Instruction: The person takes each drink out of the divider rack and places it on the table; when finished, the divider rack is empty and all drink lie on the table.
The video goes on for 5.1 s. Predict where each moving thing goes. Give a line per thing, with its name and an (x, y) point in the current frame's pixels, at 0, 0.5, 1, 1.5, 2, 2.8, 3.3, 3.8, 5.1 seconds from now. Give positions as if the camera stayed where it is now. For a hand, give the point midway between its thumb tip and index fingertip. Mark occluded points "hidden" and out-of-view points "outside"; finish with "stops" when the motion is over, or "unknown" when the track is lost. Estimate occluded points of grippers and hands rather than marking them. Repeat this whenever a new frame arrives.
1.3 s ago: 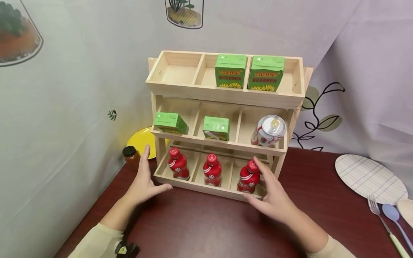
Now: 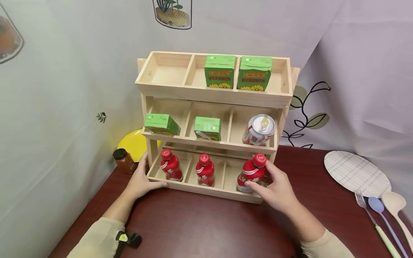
small red drink bottle: (251, 173) (276, 165) (303, 150) (294, 152) (294, 151) (292, 145) (289, 140) stops
right hand: (247, 175) (273, 166) (298, 150) (290, 151) (290, 150) (289, 143) (289, 140) (287, 144) (290, 153)

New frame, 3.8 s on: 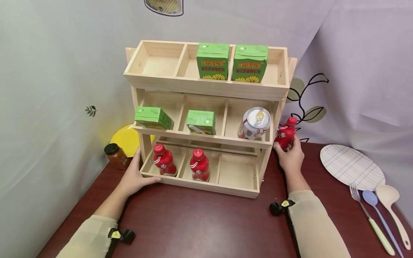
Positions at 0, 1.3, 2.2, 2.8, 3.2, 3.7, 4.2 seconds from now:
right hand: (283, 138) (286, 148) (288, 173) (257, 191) (236, 193) (222, 185) (216, 174)

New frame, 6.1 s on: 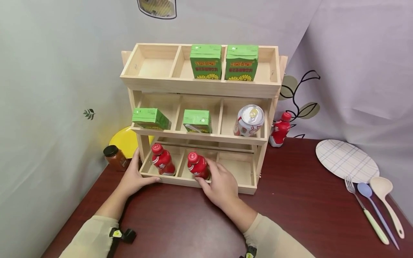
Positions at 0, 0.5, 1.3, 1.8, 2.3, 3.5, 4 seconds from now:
small red drink bottle: (198, 166) (206, 161) (215, 153) (248, 132) (304, 119) (324, 126) (310, 136)
right hand: (196, 169) (207, 164) (214, 158) (244, 141) (298, 127) (324, 128) (311, 138)

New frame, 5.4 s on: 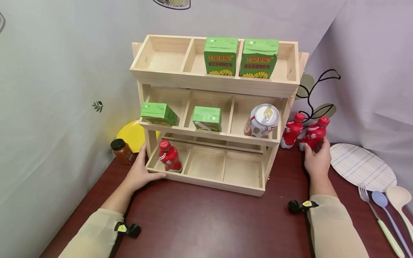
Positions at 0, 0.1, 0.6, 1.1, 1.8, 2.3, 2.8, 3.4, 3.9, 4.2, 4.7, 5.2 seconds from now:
right hand: (316, 139) (316, 139) (314, 142) (317, 146) (303, 155) (291, 165) (279, 176) (239, 188) (218, 187) (206, 187) (185, 188) (170, 177)

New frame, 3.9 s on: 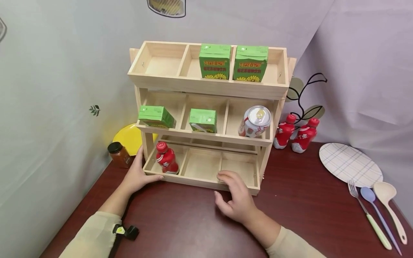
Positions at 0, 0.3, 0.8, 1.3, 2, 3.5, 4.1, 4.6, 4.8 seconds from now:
small red drink bottle: (166, 158) (166, 158) (166, 158) (166, 158) (166, 157) (182, 173) (209, 183) (239, 191) (249, 192)
right hand: (215, 186) (203, 187) (182, 188) (167, 178) (165, 160) (179, 174) (207, 184) (235, 192) (249, 192)

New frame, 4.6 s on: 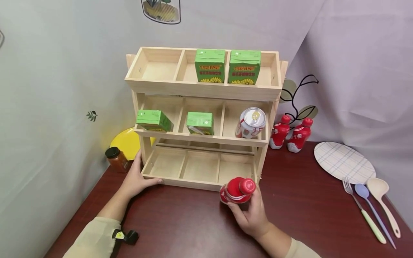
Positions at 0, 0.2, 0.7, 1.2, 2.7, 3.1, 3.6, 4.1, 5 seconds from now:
small red drink bottle: (237, 191) (247, 192) (281, 185) (292, 168) (283, 142) stops
right hand: (233, 193) (246, 192) (280, 186) (292, 170) (278, 147) (277, 146) (284, 144) (288, 146) (292, 125)

